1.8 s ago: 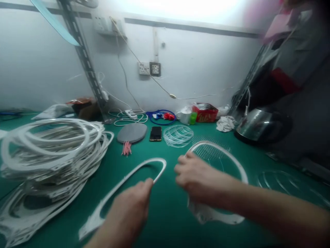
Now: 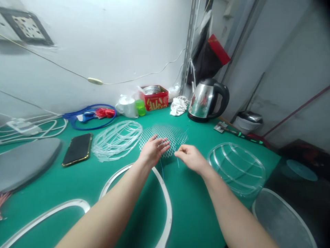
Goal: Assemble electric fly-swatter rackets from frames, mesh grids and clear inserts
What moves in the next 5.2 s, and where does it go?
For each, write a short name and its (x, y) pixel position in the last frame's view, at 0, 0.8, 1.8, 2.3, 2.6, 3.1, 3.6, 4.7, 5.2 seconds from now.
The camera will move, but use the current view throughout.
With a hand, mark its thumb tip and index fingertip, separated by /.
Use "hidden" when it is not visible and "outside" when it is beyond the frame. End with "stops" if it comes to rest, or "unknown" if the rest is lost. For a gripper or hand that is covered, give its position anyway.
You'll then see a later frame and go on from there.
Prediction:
wire mesh grid with blue lead: (163, 141) outside outside outside outside outside stops
wire mesh grid with blue lead: hidden (157, 150) (157, 150) (157, 150) (157, 150) (157, 150) (157, 150) (157, 150) (157, 143)
left hand: (162, 138)/(157, 135) outside outside outside outside outside outside outside (134, 152)/(138, 156)
right hand: (177, 150)/(183, 155) outside/(66, 244) outside/(81, 246) (81, 239)/(86, 224) outside outside outside (159, 170)/(160, 169) (168, 160)/(169, 150)

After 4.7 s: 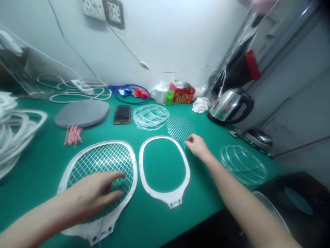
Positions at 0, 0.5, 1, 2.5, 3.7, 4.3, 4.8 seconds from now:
wire mesh grid with blue lead: (181, 129) (186, 124) (190, 132) (164, 164) (166, 159) stops
left hand: (122, 191)/(125, 178) (174, 123)/(170, 130) (176, 135)/(170, 134) (148, 153)/(143, 146) (167, 179)/(168, 171) (164, 178)/(166, 171) (168, 178)/(166, 172)
right hand: (187, 142)/(186, 143) (196, 137)/(197, 131) (206, 133)/(211, 130) (181, 154)/(181, 150) (179, 151)/(182, 147) (180, 190)/(183, 193) (183, 209)/(178, 205)

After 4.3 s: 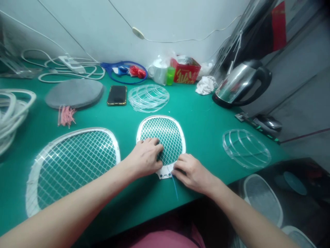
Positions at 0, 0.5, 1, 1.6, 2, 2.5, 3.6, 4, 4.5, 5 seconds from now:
left hand: (158, 160)/(161, 153) (162, 159)/(161, 154) (161, 160)/(165, 152) (156, 162)/(162, 147) (150, 139)/(148, 131) (149, 139)/(149, 131) (146, 131)/(143, 124) (146, 132)/(145, 126) (146, 133)/(145, 130) (150, 135)/(146, 129)
right hand: (173, 171)/(176, 173) (176, 187)/(171, 184) (169, 186)/(165, 191) (178, 131)/(179, 129) (180, 129)/(177, 128) (174, 123)/(174, 124) (174, 121)/(177, 120) (178, 124)/(178, 123) (179, 128)/(181, 127) (182, 129)/(181, 126)

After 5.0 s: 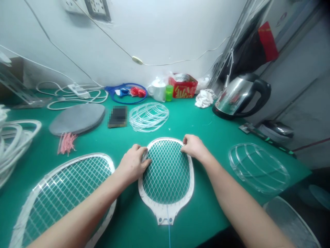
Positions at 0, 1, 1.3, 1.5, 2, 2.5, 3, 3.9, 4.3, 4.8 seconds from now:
wire mesh grid with blue lead: (167, 172) (164, 163) (161, 167) stops
clear ribbed plastic insert: (259, 168) (259, 168) (259, 168) (259, 168) (259, 168) (259, 168) (259, 168) (259, 168) (259, 168) (258, 161)
left hand: (151, 158)/(148, 151) (153, 160)/(151, 152) (154, 166)/(149, 150) (152, 166)/(148, 152) (151, 167)/(148, 152) (152, 167)/(151, 150) (170, 181)/(169, 177) (175, 192)/(172, 187) (174, 196)/(177, 190) (170, 198)/(170, 191)
right hand: (185, 149)/(183, 145) (181, 145)/(180, 141) (179, 145)/(176, 140) (179, 140)/(176, 138) (177, 140)/(173, 139) (180, 141)/(174, 140) (175, 209)/(180, 207) (188, 218)/(176, 216) (259, 157)/(254, 152) (286, 156)/(286, 156)

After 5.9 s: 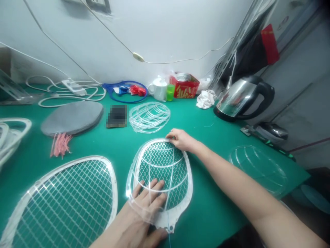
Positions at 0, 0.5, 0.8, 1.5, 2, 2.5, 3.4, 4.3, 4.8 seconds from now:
clear ribbed plastic insert: (157, 179) (167, 179) (167, 179) (167, 171) (166, 174) (166, 174) (166, 174) (165, 173) (162, 166)
left hand: (165, 233)/(169, 196) (166, 235)/(170, 197) (165, 235)/(169, 197) outside/(160, 238) (155, 225)/(160, 227) (150, 229)/(163, 221) (149, 230)/(164, 220) (149, 228)/(160, 223) (171, 208)/(167, 208)
right hand: (170, 140)/(166, 140) (169, 141)/(165, 141) (169, 142)/(162, 143) (172, 143)/(165, 143) (172, 143)/(165, 143) (171, 142)/(166, 142) (170, 215)/(169, 223) (177, 227)/(168, 230) (187, 222)/(184, 222)

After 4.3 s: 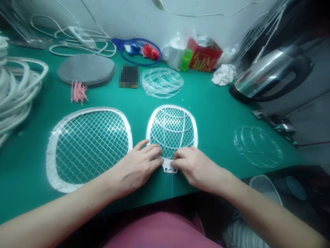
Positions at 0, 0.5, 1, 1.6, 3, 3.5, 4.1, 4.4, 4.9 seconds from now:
white plastic racket frame: (172, 134) (170, 128) (168, 131) (167, 135) (164, 131) stops
wire mesh grid with blue lead: (172, 132) (170, 127) (168, 129) (167, 133) stops
clear ribbed plastic insert: (172, 133) (169, 127) (167, 131) stops
left hand: (157, 163)/(165, 163) (176, 154)/(172, 156) (175, 144)/(171, 146) (152, 107)/(161, 105) (143, 123)/(144, 108) (145, 136)/(141, 134) (102, 124)/(94, 119) unknown
right hand: (179, 167)/(171, 168) (187, 167)/(185, 167) (195, 125)/(188, 122) (174, 107)/(163, 105) (186, 125)/(185, 118) (188, 136)/(188, 136) (194, 139)/(193, 133) (187, 152)/(186, 155) (150, 166)/(144, 160)

